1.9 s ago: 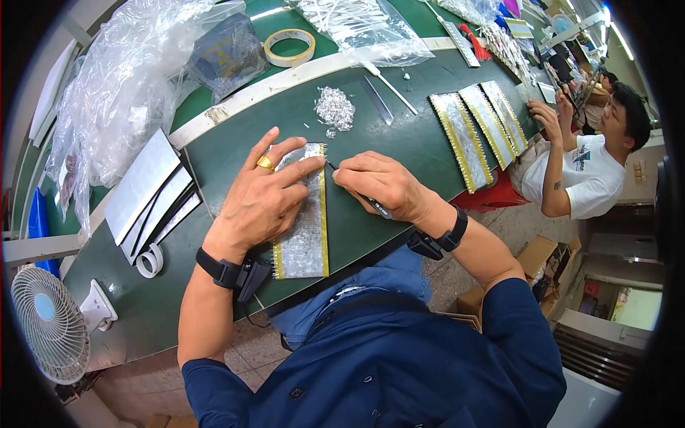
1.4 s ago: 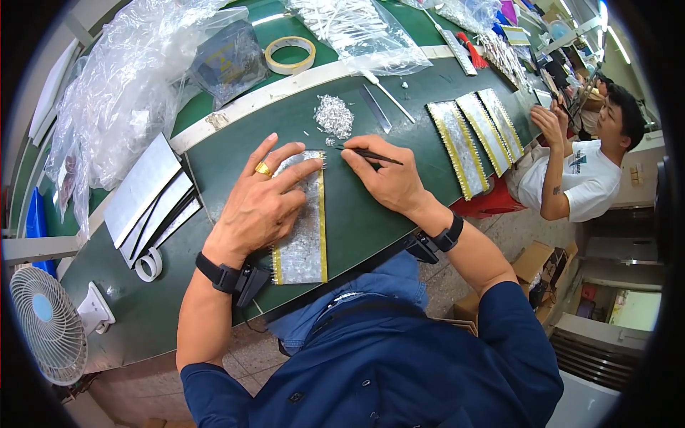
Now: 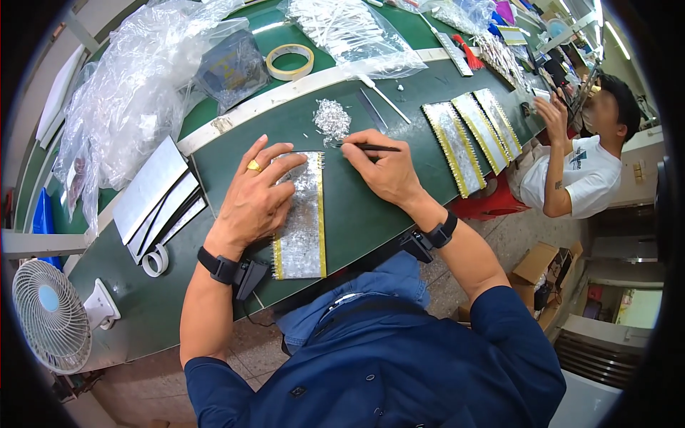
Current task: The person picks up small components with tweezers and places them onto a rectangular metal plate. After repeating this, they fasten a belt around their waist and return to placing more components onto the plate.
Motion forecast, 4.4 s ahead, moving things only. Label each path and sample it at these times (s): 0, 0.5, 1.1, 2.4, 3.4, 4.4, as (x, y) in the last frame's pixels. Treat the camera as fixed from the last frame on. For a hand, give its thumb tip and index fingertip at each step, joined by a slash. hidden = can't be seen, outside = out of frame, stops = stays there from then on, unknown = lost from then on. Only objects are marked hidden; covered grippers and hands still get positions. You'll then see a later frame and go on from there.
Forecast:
black tweezers: (370, 147) (378, 144) (371, 151) (354, 208) (384, 142) (355, 209)
left hand: (287, 192)/(281, 196) (287, 188)/(281, 194) (289, 192)/(284, 197) (298, 201)/(292, 207) stops
right hand: (346, 150)/(345, 142) (349, 150)/(348, 140) (344, 158)/(342, 146) (349, 208)/(333, 190) (358, 149)/(357, 143) (346, 209)/(335, 192)

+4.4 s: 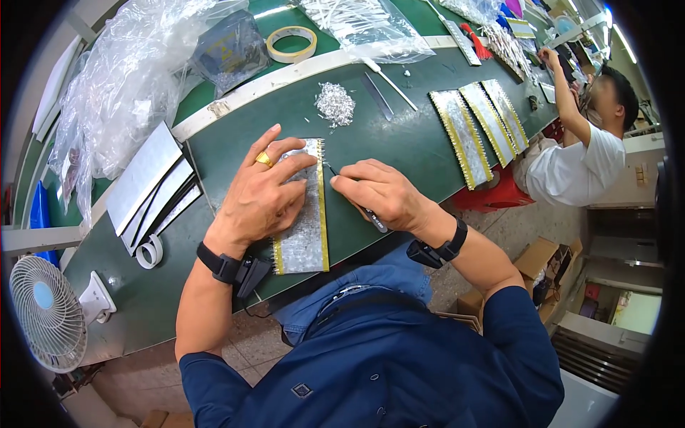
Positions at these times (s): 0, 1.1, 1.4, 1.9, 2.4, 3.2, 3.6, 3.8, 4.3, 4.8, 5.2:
black tweezers: (358, 199) (374, 178) (375, 112) (362, 106) (368, 191) (350, 206) (349, 204) (376, 169) (373, 125) (378, 149) (371, 163)
left hand: (296, 193)/(291, 196) (295, 193)/(292, 197) (294, 191)/(289, 195) (293, 191)/(288, 194) (296, 189)/(290, 193) (297, 195)/(292, 198) (293, 195)/(291, 199) (297, 196)/(292, 198) (296, 179)/(287, 192) (296, 180)/(288, 191) (294, 186)/(288, 196)
right hand: (349, 198)/(337, 181) (349, 174)/(348, 159) (353, 127)/(353, 119) (344, 124)/(345, 120) (349, 181)/(345, 169) (342, 204)/(330, 186) (342, 202)/(332, 184) (349, 171)/(350, 155) (348, 127)/(351, 124) (351, 154)/(349, 145) (343, 172)/(341, 165)

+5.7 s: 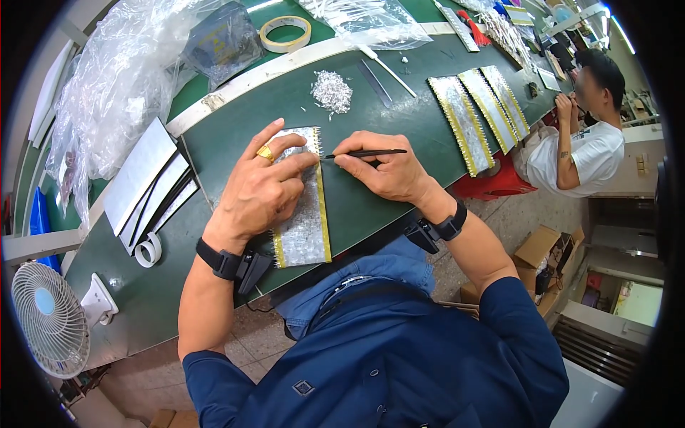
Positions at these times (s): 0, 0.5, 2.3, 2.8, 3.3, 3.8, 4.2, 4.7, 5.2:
black tweezers: (367, 153) (366, 153) (377, 101) (360, 190) (351, 202) (349, 202) (350, 201) (387, 121) (381, 101)
left hand: (290, 186)/(283, 193) (291, 186)/(282, 194) (292, 171)/(288, 182) (293, 170)/(289, 181) (295, 178)/(288, 191) (294, 187)/(290, 191) (298, 188)/(294, 191) (299, 182)/(292, 190) (296, 175)/(289, 185)
right hand: (340, 163)/(337, 155) (341, 163)/(336, 155) (348, 105)/(352, 109) (350, 188)/(339, 171) (346, 198)/(333, 181) (345, 198)/(332, 182) (346, 197)/(332, 183) (359, 121)/(361, 117) (356, 110)/(359, 108)

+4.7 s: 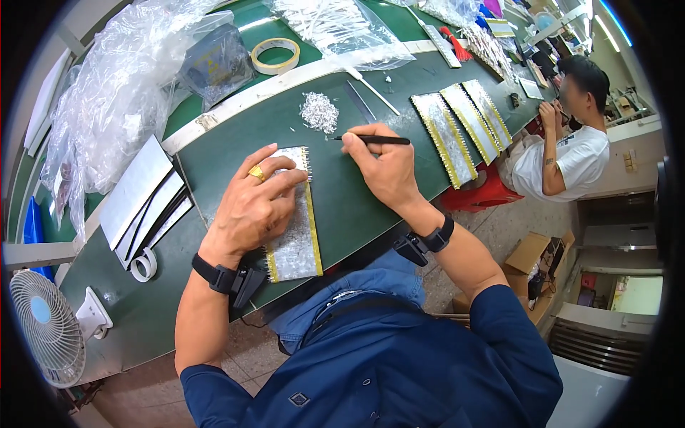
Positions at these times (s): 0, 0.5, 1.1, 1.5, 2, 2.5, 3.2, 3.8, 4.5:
black tweezers: (372, 139) (366, 120) (365, 113) (361, 114) (342, 110) (339, 110) (368, 174) (341, 222) (338, 220)
right hand: (345, 140)/(348, 136) (343, 129)/(346, 127) (345, 126)/(347, 125) (343, 128)/(343, 125) (333, 127)/(336, 124) (331, 128)/(332, 126) (349, 173)/(346, 163) (335, 215)/(322, 200) (333, 214)/(321, 200)

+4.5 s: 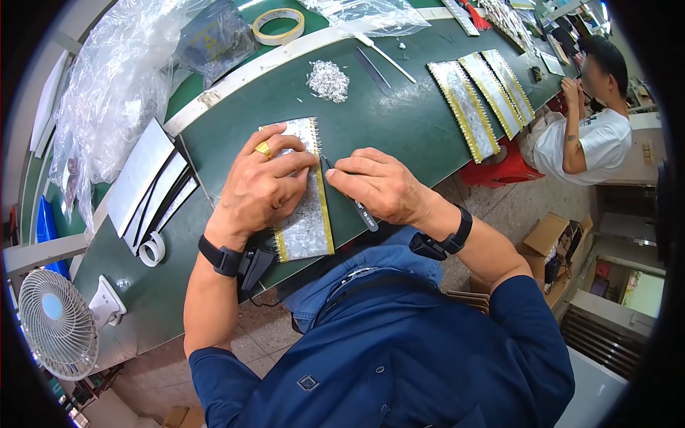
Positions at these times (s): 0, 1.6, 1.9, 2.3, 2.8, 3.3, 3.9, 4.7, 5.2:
black tweezers: (351, 196) (386, 106) (380, 104) (384, 104) (363, 113) (362, 116) (360, 119) (366, 126) (389, 107)
left hand: (301, 171)/(303, 179) (301, 170)/(296, 181) (298, 167)/(296, 179) (299, 167)/(295, 179) (299, 167)/(296, 177) (298, 169)/(300, 178) (298, 172)/(301, 179) (300, 164)/(302, 171) (291, 155)/(285, 168)
right hand: (346, 189)/(331, 175) (359, 108)/(361, 103) (354, 105)/(356, 101) (355, 108)/(356, 106) (341, 125)/(342, 129) (336, 129)/(337, 135) (333, 132)/(335, 137) (341, 144)/(342, 144) (365, 116)/(365, 114)

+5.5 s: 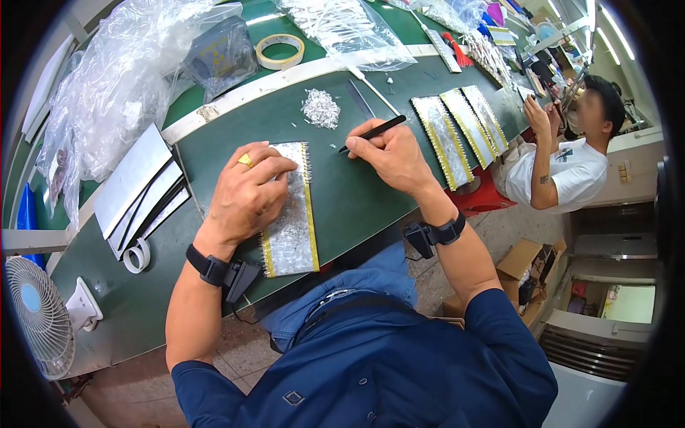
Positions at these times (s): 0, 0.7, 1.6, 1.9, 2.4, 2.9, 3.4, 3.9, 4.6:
black tweezers: (374, 133) (373, 121) (369, 173) (348, 225) (336, 227) (335, 226) (335, 227) (374, 126) (378, 135)
left hand: (282, 177)/(278, 186) (282, 185)/(276, 187) (282, 183)/(277, 185) (285, 175)/(274, 177) (276, 179)/(275, 181) (281, 193)/(274, 203) (284, 214)/(280, 214) (276, 190)/(269, 197) (275, 187)/(266, 197)
right hand: (348, 143)/(350, 141) (351, 136)/(353, 134) (348, 172)/(346, 161) (336, 211)/(328, 199) (332, 224)/(316, 204) (332, 224)/(316, 206) (330, 220)/(318, 204) (349, 126)/(350, 124) (353, 135)/(353, 135)

